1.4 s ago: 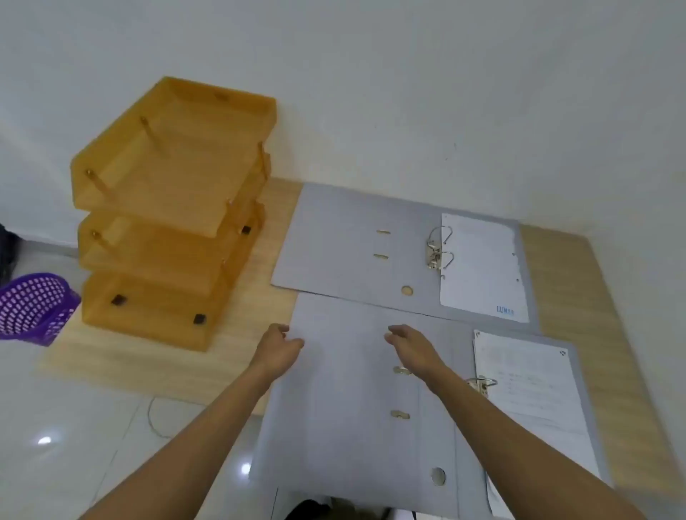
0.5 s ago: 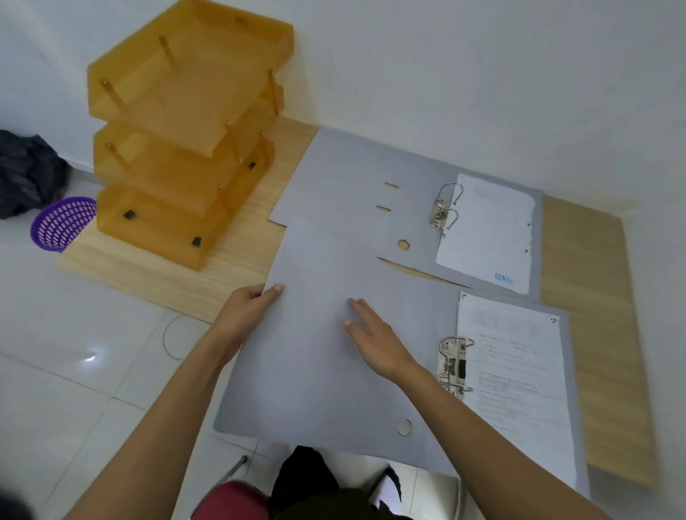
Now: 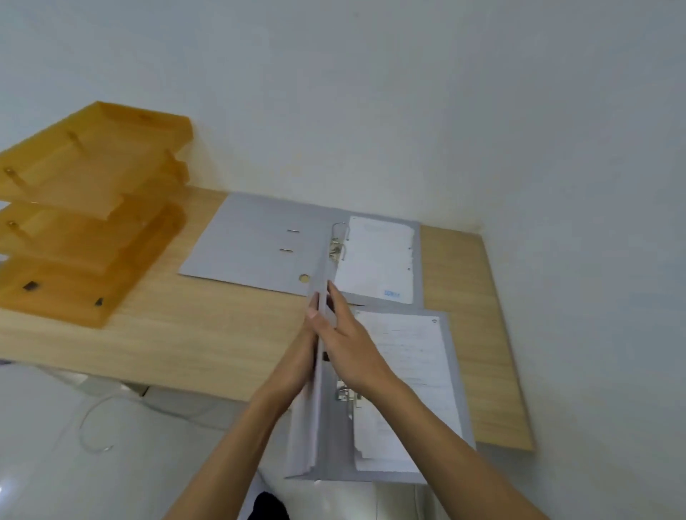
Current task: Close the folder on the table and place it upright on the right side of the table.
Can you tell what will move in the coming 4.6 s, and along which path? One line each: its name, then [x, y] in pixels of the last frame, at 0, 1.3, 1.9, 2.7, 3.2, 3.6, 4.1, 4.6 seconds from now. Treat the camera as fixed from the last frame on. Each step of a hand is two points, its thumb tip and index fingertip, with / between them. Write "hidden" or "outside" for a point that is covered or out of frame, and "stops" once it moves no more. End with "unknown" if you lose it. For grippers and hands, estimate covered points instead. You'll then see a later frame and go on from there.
grey lever arch folder: [364, 395] [392, 390] [434, 345] [505, 271] [513, 248] [513, 240] [507, 254] [507, 254]
left hand: [324, 319]/[336, 308] [348, 362]/[354, 375] [450, 307]/[453, 313] [503, 295]/[503, 231] [530, 274]/[512, 219] [530, 261]/[518, 218] [500, 260]/[503, 249] [372, 267]/[376, 265]
right hand: [307, 305]/[325, 274] [397, 390]/[414, 376] [468, 303]/[468, 303] [518, 291]/[532, 268] [546, 266]/[554, 251] [548, 265]/[555, 249] [535, 278]/[534, 261] [418, 273]/[412, 261]

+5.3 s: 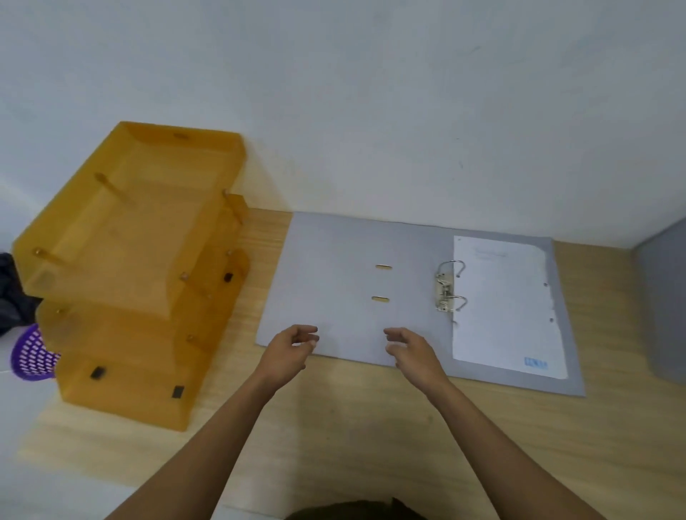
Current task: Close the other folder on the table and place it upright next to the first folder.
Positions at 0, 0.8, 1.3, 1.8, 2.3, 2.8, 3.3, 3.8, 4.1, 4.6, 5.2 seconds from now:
grey lever arch folder: [420, 297] [411, 293] [408, 318] [440, 319] [473, 331] [472, 336] [498, 345] [561, 300] [648, 293] outside outside
left hand: [310, 341]/[315, 331] [291, 272]/[296, 275] [327, 267]/[316, 241] [408, 246]/[420, 230] [449, 336]/[406, 304] [464, 363]/[420, 328] [493, 316]/[514, 326] [658, 337]/[621, 313] outside/[682, 296] outside outside
right hand: [390, 347]/[383, 331] [347, 305]/[344, 296] [344, 268]/[335, 257] [414, 241]/[411, 220] [557, 338]/[554, 304] [509, 386]/[510, 349] [548, 327]/[538, 316] outside/[647, 282] outside outside outside

